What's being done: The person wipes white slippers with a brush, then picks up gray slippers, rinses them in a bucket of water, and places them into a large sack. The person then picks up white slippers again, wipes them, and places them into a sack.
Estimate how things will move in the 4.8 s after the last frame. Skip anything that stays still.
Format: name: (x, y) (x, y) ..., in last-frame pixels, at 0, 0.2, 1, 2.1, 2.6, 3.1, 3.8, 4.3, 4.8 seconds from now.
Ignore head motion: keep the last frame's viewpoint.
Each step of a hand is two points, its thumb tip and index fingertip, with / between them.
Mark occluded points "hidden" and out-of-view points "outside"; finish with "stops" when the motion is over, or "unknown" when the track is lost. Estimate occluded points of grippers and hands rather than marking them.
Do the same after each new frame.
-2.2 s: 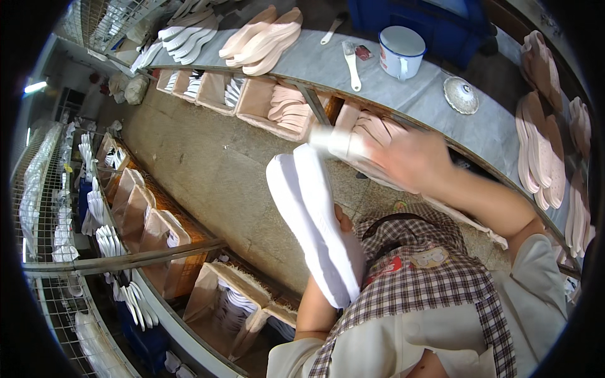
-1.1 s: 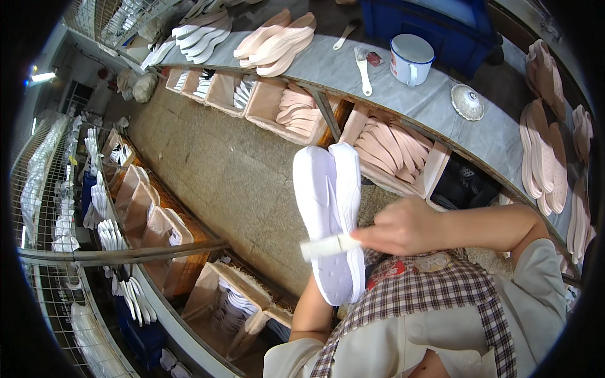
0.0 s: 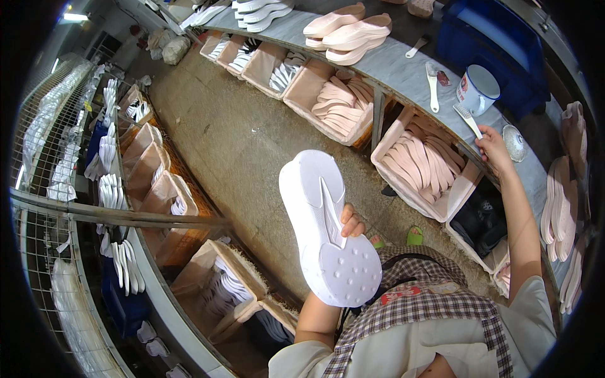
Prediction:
white-handled brush: (469, 122) (470, 125) (489, 90) (462, 178) (445, 231) (476, 132) (470, 123) hidden hidden
pair of white slipper soles: (324, 227) (328, 227) (364, 225) (383, 218) (360, 218) (339, 219) (341, 290) (383, 373) outside
left hand: (315, 214)/(344, 220) (315, 219)/(345, 221) (356, 203)/(366, 196) (369, 192)/(373, 182) (354, 195)/(366, 190) (332, 204)/(357, 201) (328, 273)/(352, 247) (416, 347)/(403, 349) unknown
right hand: (477, 140)/(475, 130) (475, 143)/(472, 136) (498, 88)/(498, 87) (438, 200)/(431, 189) (429, 236)/(421, 223) (484, 136)/(478, 137) (479, 146)/(478, 135) (427, 351)/(395, 342) outside

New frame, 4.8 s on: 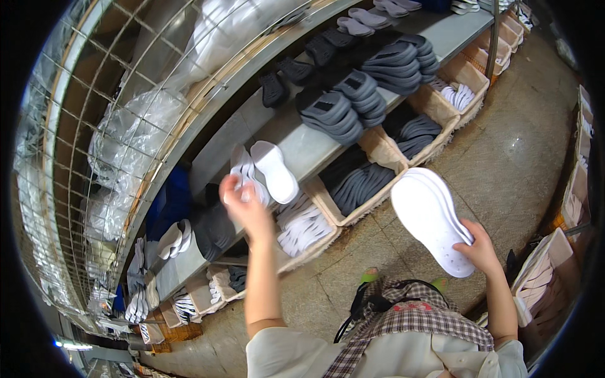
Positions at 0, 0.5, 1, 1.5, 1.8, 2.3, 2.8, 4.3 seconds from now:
pair of white slipper soles: (432, 220) (379, 226) (381, 259) (343, 265) (340, 293) (308, 263) (267, 194) hidden
stack of white slipper soles: (246, 175) (248, 191) (247, 182) (294, 258) (321, 285) (296, 255) (270, 196) hidden
left hand: (257, 183)/(242, 176) (236, 178)/(246, 180) (234, 178)/(244, 178) (278, 266)/(298, 265) (318, 284)/(332, 287) (291, 256)/(298, 252) (267, 203)/(260, 192) (219, 184)/(248, 188)
right hand: (456, 249)/(465, 216) (384, 243)/(384, 237) (382, 271)/(375, 262) (342, 299)/(362, 283) (335, 312)/(350, 295) (299, 277)/(315, 267) (326, 305)/(331, 305) (364, 330)/(369, 329)

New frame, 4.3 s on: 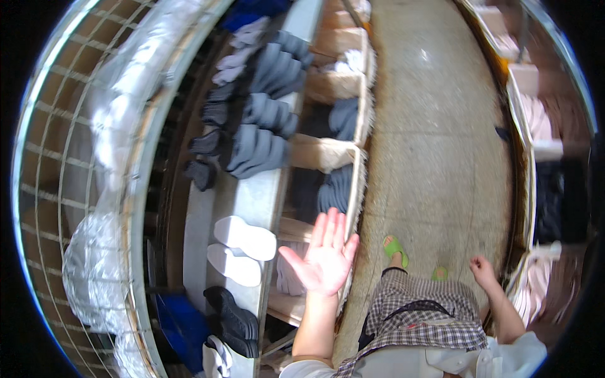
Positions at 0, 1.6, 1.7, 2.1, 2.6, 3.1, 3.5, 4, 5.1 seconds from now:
pair of gray slipper soles: hidden (252, 87) (261, 81) (366, 62) (389, 79) (397, 51) (392, 50) (374, 54) hidden
stack of gray slipper soles: (268, 115) (268, 115) (268, 115) (268, 115) (268, 115) (268, 115) (268, 115) (268, 115) (273, 101)
left hand: (276, 248)/(321, 221) (224, 134)/(234, 130) (236, 130)/(246, 127) (334, 112)/(329, 102) (318, 63)/(315, 72) (388, 62)/(401, 62) (378, 57)/(392, 49) (368, 53)/(353, 58) (196, 196)/(198, 198)
right hand: (471, 265)/(472, 262) (368, 101)/(364, 101) (368, 91)/(364, 92) (396, 29)/(366, 38) (428, 44)/(407, 45) (446, 50)/(413, 42) (455, 67)/(422, 46) (418, 62)/(396, 43) (245, 87)/(252, 91)

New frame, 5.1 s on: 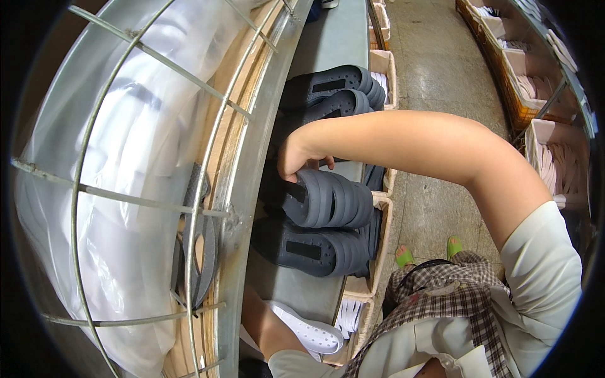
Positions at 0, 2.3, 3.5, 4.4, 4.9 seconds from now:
stack of gray slipper soles: (307, 249) (279, 274) (345, 304) outside outside
stack of gray slipper soles: (326, 198) (322, 199) (369, 236) outside outside
left hand: (217, 256)/(218, 254) (259, 266)/(254, 262) (333, 302)/(322, 290) outside unknown
right hand: (291, 182)/(293, 174) (352, 164)/(338, 174) (384, 231)/(363, 203) outside outside

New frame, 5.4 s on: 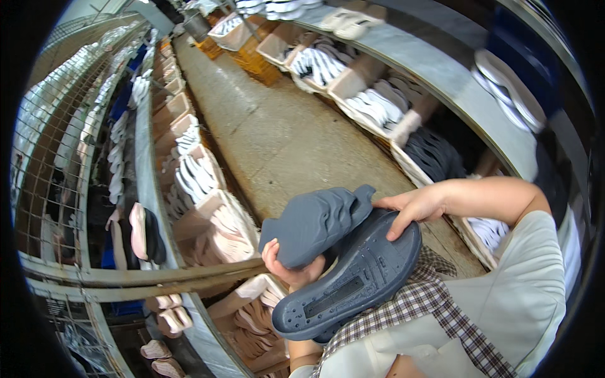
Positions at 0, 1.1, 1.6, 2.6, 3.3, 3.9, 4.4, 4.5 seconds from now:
stack of gray slipper soles: (317, 224) (197, 96) (197, 64) (174, 43) (174, 39) (177, 44) (168, 45) (168, 45)
stack of gray slipper soles: (350, 279) (209, 63) (184, 86) (183, 67) (175, 55) (172, 30) (190, 20) (191, 21)
left hand: (314, 254)/(275, 251) (190, 98)/(189, 103) (194, 66)/(191, 75) (168, 49)/(170, 46) (169, 43)/(172, 42) (168, 48)/(169, 50) stops
right hand: (389, 238)/(370, 218) (221, 57)/(228, 57) (193, 74)/(200, 75) (184, 61)/(187, 59) (179, 51)/(182, 50) (177, 26)/(180, 23) (193, 16)/(192, 14) (193, 17)/(193, 15)

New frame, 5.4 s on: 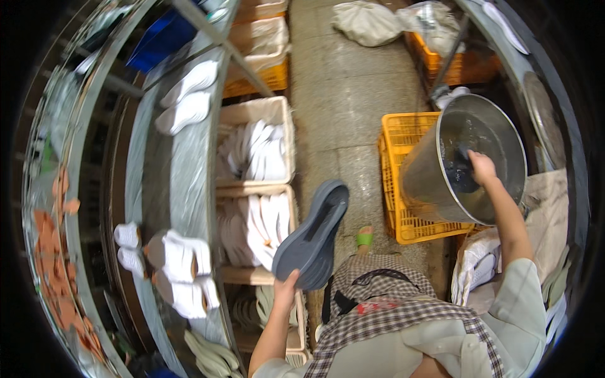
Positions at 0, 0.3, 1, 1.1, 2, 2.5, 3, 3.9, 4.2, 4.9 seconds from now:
stack of gray slipper soles: (312, 238) (324, 233) (404, 152) (443, 128) (474, 153) (467, 166) (464, 162) (481, 121) (502, 128) (463, 373)
stack of gray slipper soles: (460, 168) (472, 174) (526, 188) (529, 194) (493, 301) (449, 326) (440, 332) (409, 368) (401, 372) outside
left hand: (296, 271)/(292, 263) (303, 271)/(300, 263) (351, 199)/(342, 175) (394, 153)/(386, 136) (457, 133)/(466, 119) (449, 149)/(464, 142) (450, 151)/(466, 147) (466, 96)/(478, 78) (475, 116)/(471, 120) (462, 361)/(453, 362)
right hand: (476, 168)/(470, 155) (493, 178)/(486, 157) (537, 200)/(540, 183) (544, 210)/(552, 192) (473, 346)/(475, 343) (426, 360)/(424, 359) (414, 364)/(411, 364) outside outside outside

